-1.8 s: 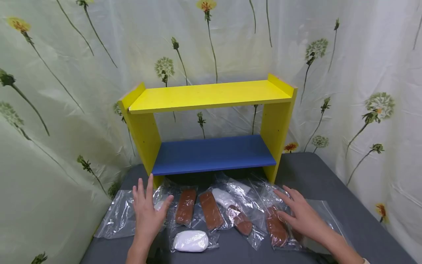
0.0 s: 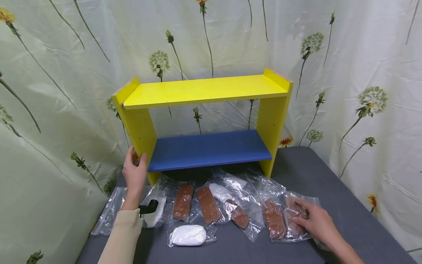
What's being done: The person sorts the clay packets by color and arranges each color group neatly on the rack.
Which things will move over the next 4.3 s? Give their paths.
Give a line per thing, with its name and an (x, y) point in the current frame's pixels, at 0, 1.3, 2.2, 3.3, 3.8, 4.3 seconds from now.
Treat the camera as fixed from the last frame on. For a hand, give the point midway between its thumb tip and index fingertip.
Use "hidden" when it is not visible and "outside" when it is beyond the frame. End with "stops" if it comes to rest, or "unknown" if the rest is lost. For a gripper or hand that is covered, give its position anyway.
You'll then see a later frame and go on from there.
brown clay packet in crinkled clear bag: (274, 219) (270, 218) (267, 216) (279, 188) (275, 175) (274, 154)
brown clay packet in large zip bag: (295, 216) (295, 207) (296, 207) (297, 215) stops
left hand: (136, 148) (143, 155) stops
right hand: (294, 212) (266, 211) (264, 206) (281, 180) (278, 166) (279, 144)

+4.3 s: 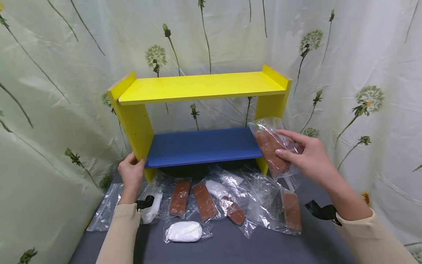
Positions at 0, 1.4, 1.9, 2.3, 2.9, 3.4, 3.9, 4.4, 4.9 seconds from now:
brown clay packet in crinkled clear bag: (271, 152) (260, 75) (257, 78) (255, 77) (252, 80) stops
right hand: (276, 142) (264, 63) (260, 58) (260, 67) (254, 83) (258, 83) (262, 85) (264, 109) (267, 136)

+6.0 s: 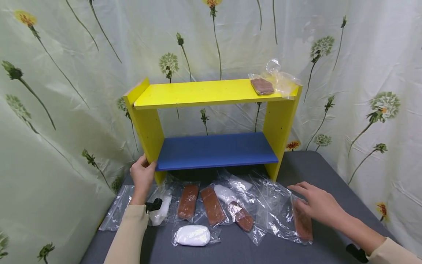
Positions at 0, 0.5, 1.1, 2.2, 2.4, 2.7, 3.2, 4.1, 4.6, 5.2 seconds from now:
brown clay packet in large zip bag: (303, 219) (302, 219) (302, 220) (304, 209) (306, 203) (305, 193) (297, 181) (281, 174) (271, 165) (260, 152)
right hand: (292, 196) (294, 207) (297, 212) (301, 205) (303, 199) (302, 190) (296, 182) (282, 175) (274, 168) (262, 154)

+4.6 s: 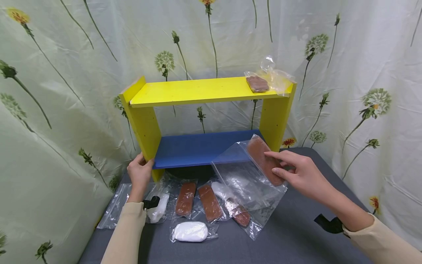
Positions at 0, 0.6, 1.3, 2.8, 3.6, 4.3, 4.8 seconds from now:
brown clay packet in large zip bag: (265, 161) (254, 148) (245, 123) (230, 69) (235, 85) stops
right hand: (269, 164) (257, 151) (248, 125) (229, 69) (232, 76) (231, 90) (233, 89)

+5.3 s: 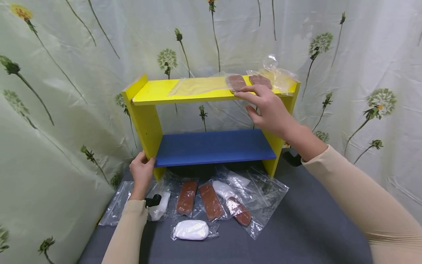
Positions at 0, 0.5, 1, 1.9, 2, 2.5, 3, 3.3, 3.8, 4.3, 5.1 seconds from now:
flat rectangular brown clay packet: (211, 201) (211, 201) (211, 201) (211, 201) (211, 201) (210, 201) (209, 200) (210, 200) (209, 201) (209, 201) (214, 181)
right hand: (239, 100) (236, 130) (228, 152) (211, 186) (210, 190) (209, 200) (206, 206) (207, 206) (208, 202) (210, 200) (215, 185)

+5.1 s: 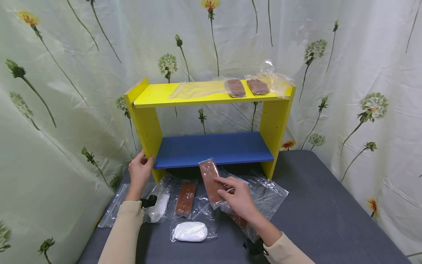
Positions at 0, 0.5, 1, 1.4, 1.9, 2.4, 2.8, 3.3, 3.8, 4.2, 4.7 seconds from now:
flat rectangular brown clay packet: (212, 182) (221, 167) (234, 146) (242, 128) (245, 95) (237, 67) (227, 54) (217, 72) (210, 89) stops
right hand: (214, 186) (223, 173) (236, 155) (243, 139) (246, 105) (236, 71) (226, 57) (217, 73) (214, 91) (210, 94) (209, 79)

